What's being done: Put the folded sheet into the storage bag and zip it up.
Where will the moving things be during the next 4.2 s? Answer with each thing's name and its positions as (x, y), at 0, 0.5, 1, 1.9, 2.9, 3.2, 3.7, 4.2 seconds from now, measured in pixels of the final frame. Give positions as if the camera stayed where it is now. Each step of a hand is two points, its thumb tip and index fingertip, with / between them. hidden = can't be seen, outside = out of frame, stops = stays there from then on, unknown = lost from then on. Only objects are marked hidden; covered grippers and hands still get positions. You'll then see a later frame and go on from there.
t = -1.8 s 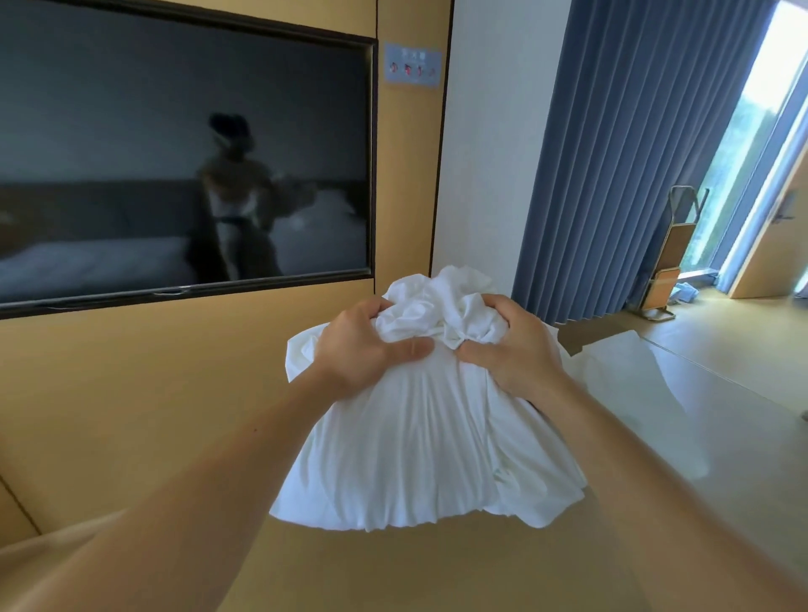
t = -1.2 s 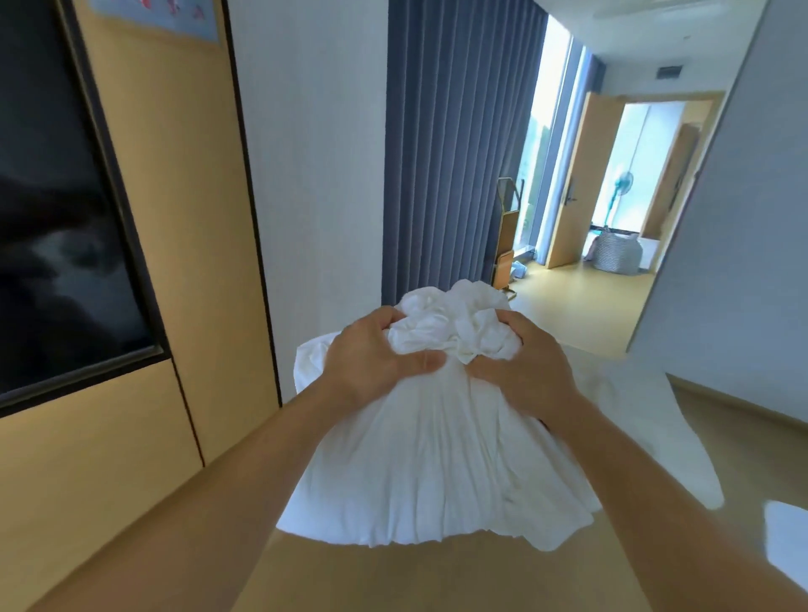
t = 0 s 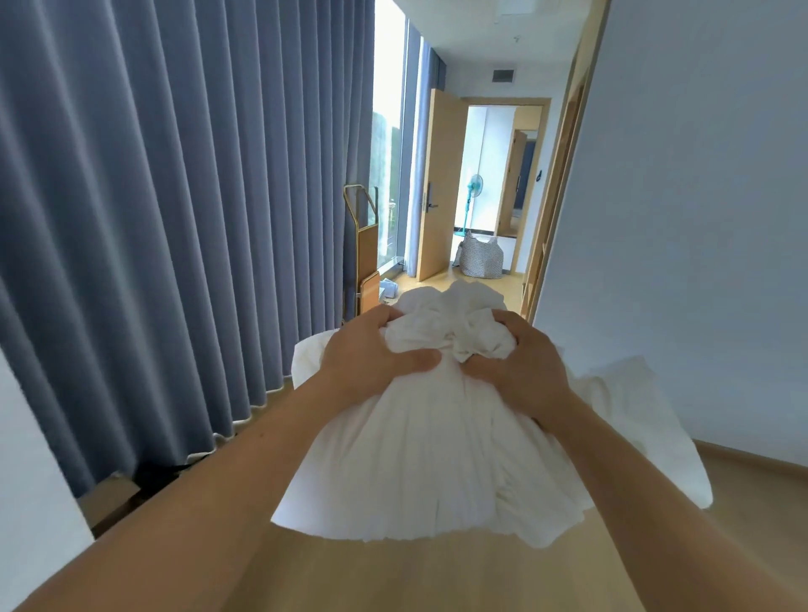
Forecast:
white sheet: (442, 423) (462, 285) (436, 242) (451, 214) (468, 199) (468, 198) (476, 195) (476, 195)
left hand: (441, 357)/(411, 331) (458, 262)/(442, 251) (436, 228)/(427, 222) (451, 206)/(445, 205) (468, 194)/(463, 193) (469, 192)/(466, 191) (476, 190)/(472, 190) (476, 190)/(473, 190)
right hand: (456, 359)/(479, 314) (468, 264)/(475, 244) (444, 231)/(451, 218) (455, 208)/(459, 201) (471, 197)/(474, 190) (473, 195)/(476, 189) (478, 192)/(481, 188) (479, 193)/(483, 189)

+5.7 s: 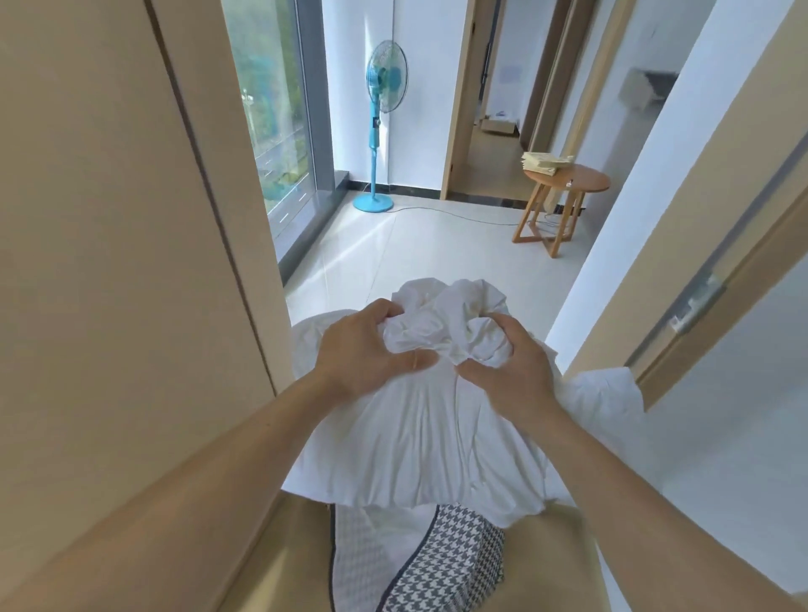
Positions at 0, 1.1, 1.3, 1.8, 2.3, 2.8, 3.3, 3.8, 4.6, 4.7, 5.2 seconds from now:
white sheet: (439, 406) (422, 451) (414, 452) (415, 447) (401, 451) stops
houndstooth storage bag: (417, 558) (417, 558) (409, 565) (413, 495) (407, 505) (422, 523) (410, 468) (412, 491) (398, 481) (399, 476) (394, 461)
left hand: (436, 354)/(405, 322) (381, 449)/(355, 436) (346, 476)/(309, 461) (353, 431)/(359, 430) (359, 434)/(362, 448) (363, 433)/(367, 444) (344, 391)/(349, 397) (335, 419)/(337, 416) (338, 445)/(332, 459) (330, 421)/(314, 440) (308, 398)/(305, 415)
right hand: (452, 360)/(471, 317) (428, 454)/(425, 435) (423, 453)/(420, 434) (379, 467)/(379, 449) (421, 454)/(421, 439) (486, 463)/(491, 476) (493, 415)/(487, 424) (520, 457)/(520, 474) (469, 411)/(477, 404) (473, 412)/(471, 407) (448, 382)/(462, 407)

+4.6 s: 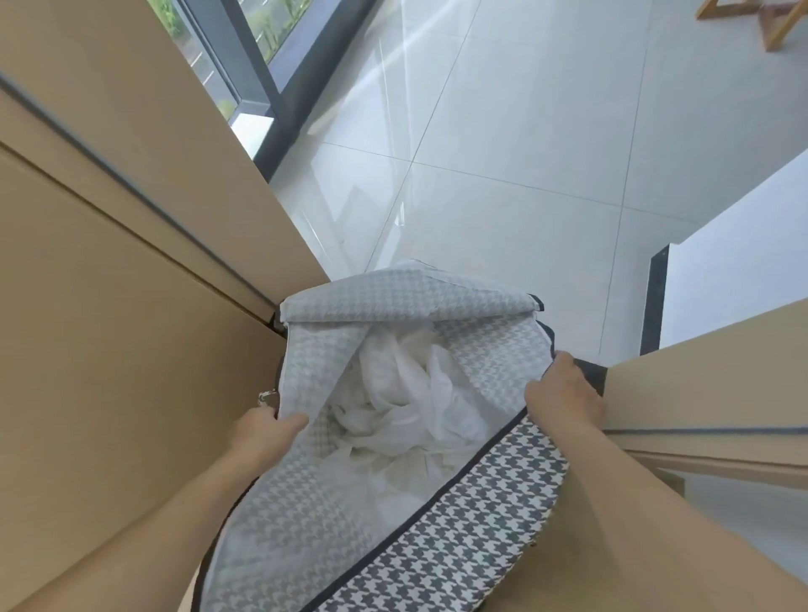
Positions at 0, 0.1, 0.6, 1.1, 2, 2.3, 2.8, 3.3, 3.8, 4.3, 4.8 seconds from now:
houndstooth storage bag: (404, 454) (405, 448) (396, 404) (395, 386) (380, 378) (367, 368) (344, 417) (323, 570) outside outside outside
left hand: (299, 414)/(285, 437) (286, 376)/(266, 398) (279, 312)/(275, 337) (290, 318)/(298, 300) (280, 297)/(284, 297) (266, 270)/(278, 285) (176, 278)/(213, 280) outside/(68, 368) outside outside outside
right hand: (540, 381)/(560, 365) (547, 384)/(547, 370) (512, 317)/(529, 361) (501, 290)/(513, 296) (490, 318)/(479, 303) (466, 256)/(479, 279) (489, 287)/(500, 305) (539, 400)/(508, 403) (633, 481)/(547, 485) outside outside

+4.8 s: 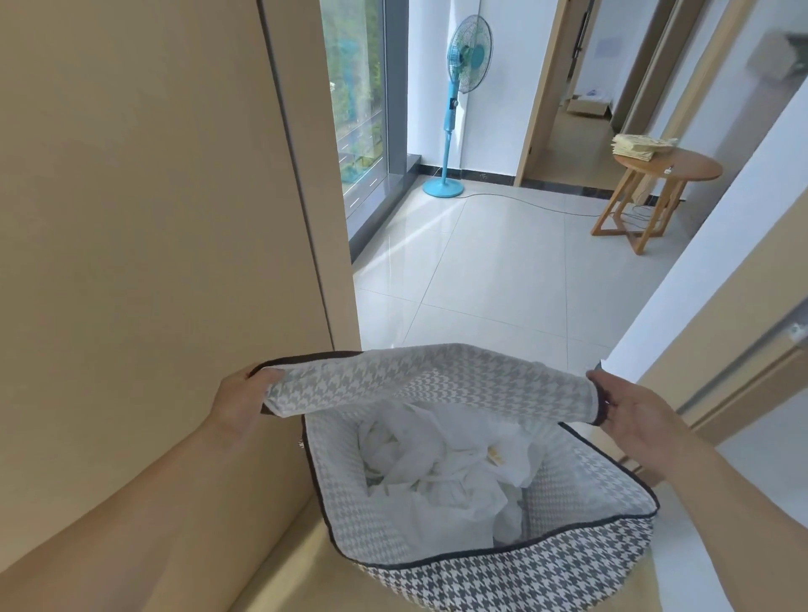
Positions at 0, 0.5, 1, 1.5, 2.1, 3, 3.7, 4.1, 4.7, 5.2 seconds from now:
houndstooth storage bag: (465, 486) (488, 500) (481, 502) (446, 516) (422, 453) (444, 430) (492, 435) (476, 428) (460, 429) (450, 444)
left hand: (283, 373)/(288, 372) (253, 385)/(264, 385) (291, 499)/(306, 501) (355, 500)/(356, 482) (322, 378)/(322, 378) (399, 363)/(386, 367) (442, 365)/(435, 367) (422, 346)/(416, 350) (394, 383)/(390, 388) (388, 478)/(376, 491)
right hand: (592, 375)/(580, 375) (583, 425)/(571, 420) (648, 510)/(616, 529) (502, 494)/(481, 480) (359, 422)/(357, 420) (378, 384)/(376, 393) (433, 381)/(429, 380) (402, 421)/(400, 420) (384, 460)/(383, 464) (383, 487)/(380, 495)

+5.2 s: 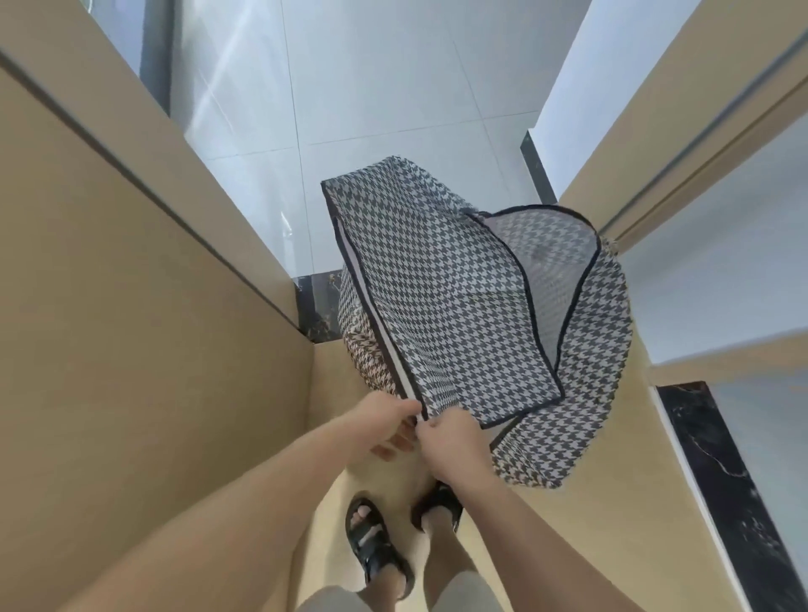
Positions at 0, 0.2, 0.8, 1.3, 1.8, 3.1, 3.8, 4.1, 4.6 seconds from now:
houndstooth storage bag: (473, 322) (470, 320) (469, 323) (452, 333) (449, 331) (451, 296) (487, 303) (486, 317) (490, 328)
left hand: (423, 407)/(415, 428) (408, 398)/(410, 414) (455, 444)/(449, 421) (393, 480)/(391, 474) (493, 433)/(481, 435) (582, 352)/(563, 351) (595, 367)/(583, 370) (611, 384)/(599, 387) (630, 412)/(619, 426)
right hand: (425, 423)/(434, 440) (448, 451)/(449, 469) (463, 419)/(464, 429) (537, 402)/(537, 404) (598, 367)/(593, 373) (605, 336)/(617, 333) (614, 359)/(630, 359) (636, 363)/(645, 365) (650, 335)/(657, 337)

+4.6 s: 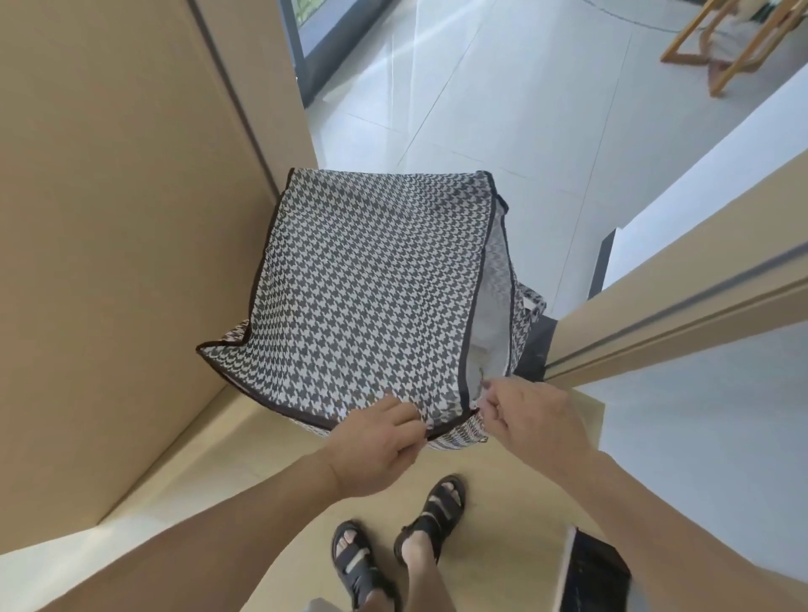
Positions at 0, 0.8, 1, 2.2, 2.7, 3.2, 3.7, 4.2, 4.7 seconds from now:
houndstooth storage bag: (379, 309) (373, 302) (380, 283) (419, 259) (381, 288) (395, 279) (467, 254) (445, 301) (435, 289)
left hand: (423, 437)/(409, 444) (465, 428)/(449, 427) (512, 318)/(473, 315) (515, 240)/(509, 251) (290, 254)/(251, 244) (293, 216)/(293, 231) (347, 140)/(342, 152) (321, 214)/(318, 223) (325, 236)/(328, 194)
right hand: (488, 392)/(502, 404) (501, 306)/(510, 308) (499, 294)/(512, 295) (523, 178)/(527, 191) (464, 249)/(509, 233) (538, 282)/(536, 303) (659, 249)/(647, 273) (587, 340)/(610, 349) (531, 335)/(565, 305)

